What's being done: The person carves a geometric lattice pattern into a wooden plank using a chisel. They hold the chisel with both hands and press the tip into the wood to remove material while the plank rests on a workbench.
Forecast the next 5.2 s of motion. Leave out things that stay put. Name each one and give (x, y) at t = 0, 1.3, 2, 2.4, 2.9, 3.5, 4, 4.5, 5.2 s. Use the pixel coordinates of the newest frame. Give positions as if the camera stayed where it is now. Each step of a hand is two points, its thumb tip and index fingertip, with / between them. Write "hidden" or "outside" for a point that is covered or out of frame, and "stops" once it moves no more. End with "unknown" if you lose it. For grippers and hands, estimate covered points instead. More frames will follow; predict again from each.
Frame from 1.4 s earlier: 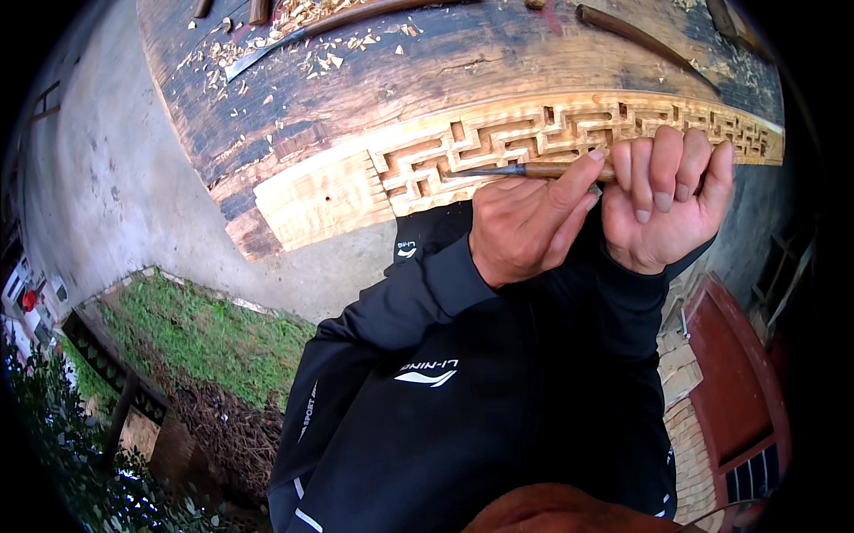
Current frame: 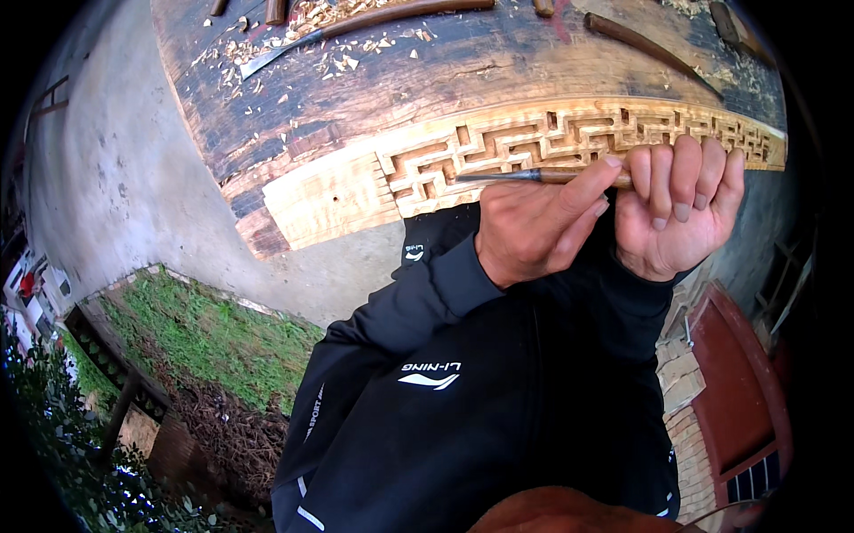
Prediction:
narrow wooden-handled carving chisel: (576, 175) (552, 223) (558, 218) (548, 253) (529, 224) (534, 250) (529, 263) (553, 244) (558, 265)
left hand: (588, 202)/(606, 158) (513, 213)/(525, 185) (528, 212)/(539, 183) (518, 220)/(538, 201) (529, 210)/(528, 184) (537, 224)/(533, 196) (530, 231)/(536, 213) (540, 225)/(549, 193) (542, 228)/(554, 204)
right hand: (739, 150)/(706, 206) (746, 395)/(646, 337) (667, 437)/(633, 359) (586, 531)/(576, 401) (583, 516)/(564, 375) (576, 530)/(563, 401) (514, 513)/(531, 401) outside/(585, 396) (592, 529)/(586, 415)

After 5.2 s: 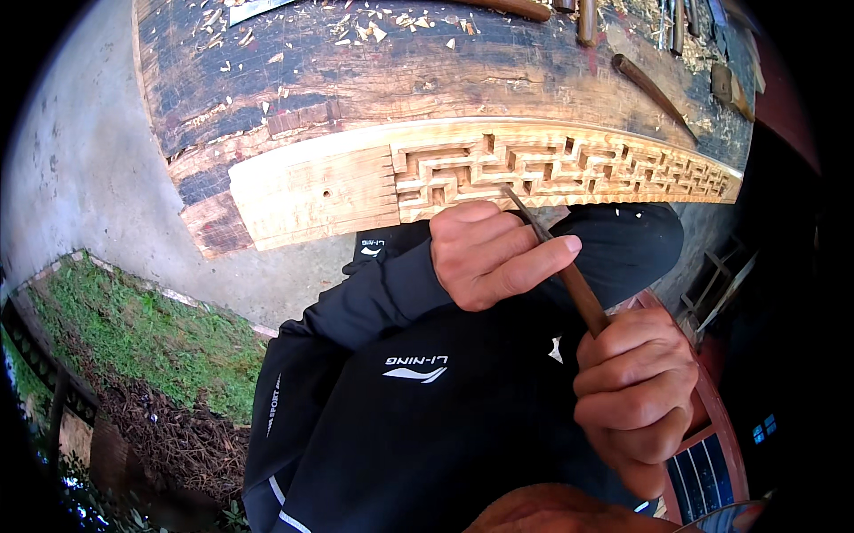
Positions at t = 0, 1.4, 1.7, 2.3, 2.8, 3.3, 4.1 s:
narrow wooden-handled carving chisel: (579, 292) (572, 275) (578, 308) (600, 296) (601, 274) (584, 275) (570, 289)
left hand: (536, 245)/(577, 233) (531, 241)/(555, 219) (546, 262)/(565, 257) (524, 241)/(574, 232) (526, 224)/(574, 212) (515, 222)/(556, 213) (507, 228)/(547, 223)
right hand: (636, 504)/(606, 421) (645, 486)/(607, 402) (642, 499)/(601, 429) (695, 477)/(637, 410) (718, 462)/(653, 390) (712, 454)/(646, 394) (666, 481)/(608, 404)

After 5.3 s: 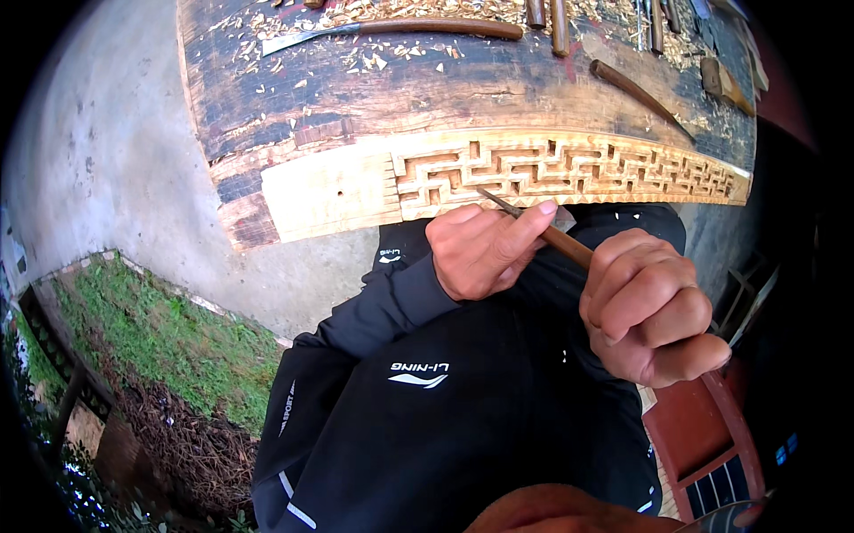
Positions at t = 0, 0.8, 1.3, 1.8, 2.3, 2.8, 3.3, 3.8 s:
narrow wooden-handled carving chisel: (570, 248) (555, 244) (524, 237) (444, 295) (641, 284) (640, 185) (498, 65) (460, 61)
left hand: (521, 227)/(542, 198) (483, 232)/(484, 211) (487, 228)/(486, 196) (474, 233)/(463, 222) (288, 178)/(251, 166) (301, 167)/(308, 152) (427, 116)/(436, 102) (435, 118)/(441, 97)
right hand: (729, 368)/(638, 337) (736, 343)/(641, 327) (695, 363)/(592, 333) (322, 416)/(388, 402) (762, 326)/(687, 345) (789, 141)/(762, 159) outside outside

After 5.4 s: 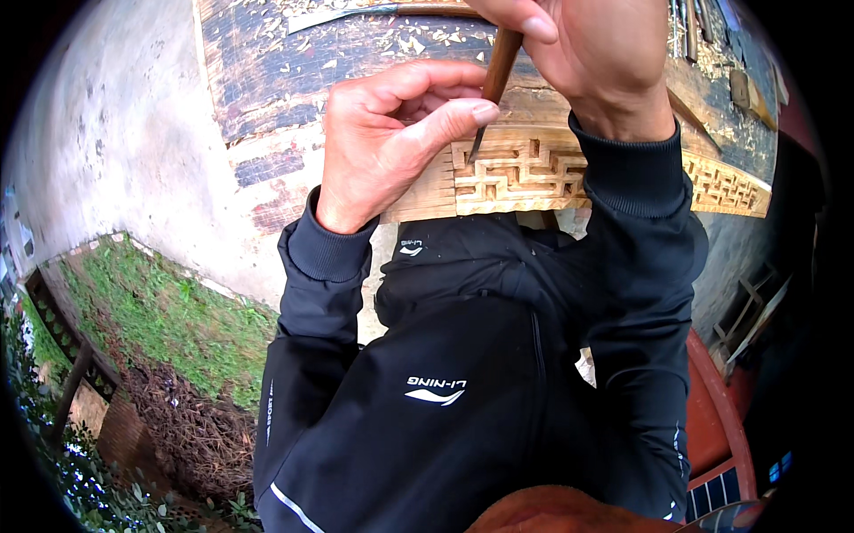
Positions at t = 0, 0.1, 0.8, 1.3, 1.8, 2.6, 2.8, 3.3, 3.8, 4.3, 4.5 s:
narrow wooden-handled carving chisel: (504, 53) (503, 55) (506, 61) (499, 61) (499, 56) (683, 122) (654, 261) (534, 321) (507, 298) (443, 283) (457, 272)
left hand: (482, 109)/(483, 78) (485, 111)/(486, 81) (482, 109)/(485, 85) (478, 110)/(484, 80) (475, 106)/(482, 75) (443, 92)/(440, 88) (495, 199)/(489, 162) (516, 244)/(528, 228) (492, 233)/(507, 218) (476, 235)/(469, 211) (478, 237)/(474, 210)

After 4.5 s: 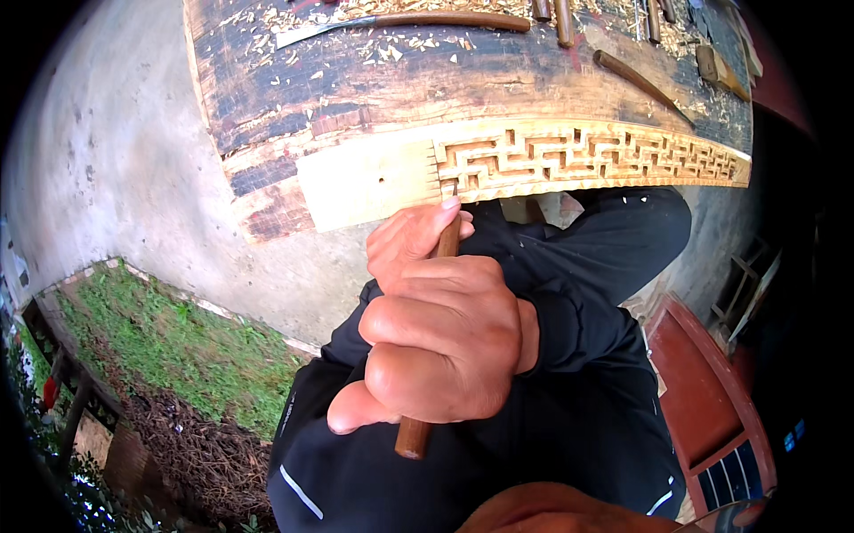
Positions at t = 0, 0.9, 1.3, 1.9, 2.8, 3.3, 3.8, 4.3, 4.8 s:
narrow wooden-handled carving chisel: (446, 253) (537, 227) (557, 203) (569, 235) (509, 233) (554, 195) (560, 183) (580, 214) (567, 217)
left hand: (464, 225)/(457, 198) (480, 207)/(499, 183) (488, 197)/(505, 173) (488, 217)/(514, 187) (501, 218)/(476, 166) (502, 199)/(495, 160) (506, 195)/(504, 159) (521, 223)/(532, 192) (506, 214)/(512, 185)
right hand: (334, 407)/(412, 367) (682, 348)/(607, 306) (714, 225)/(646, 252) (733, 321)/(650, 304) (550, 331)/(507, 298) (720, 204)/(644, 242) (685, 162)/(646, 209) (728, 206)/(682, 250) (727, 249)/(657, 276)

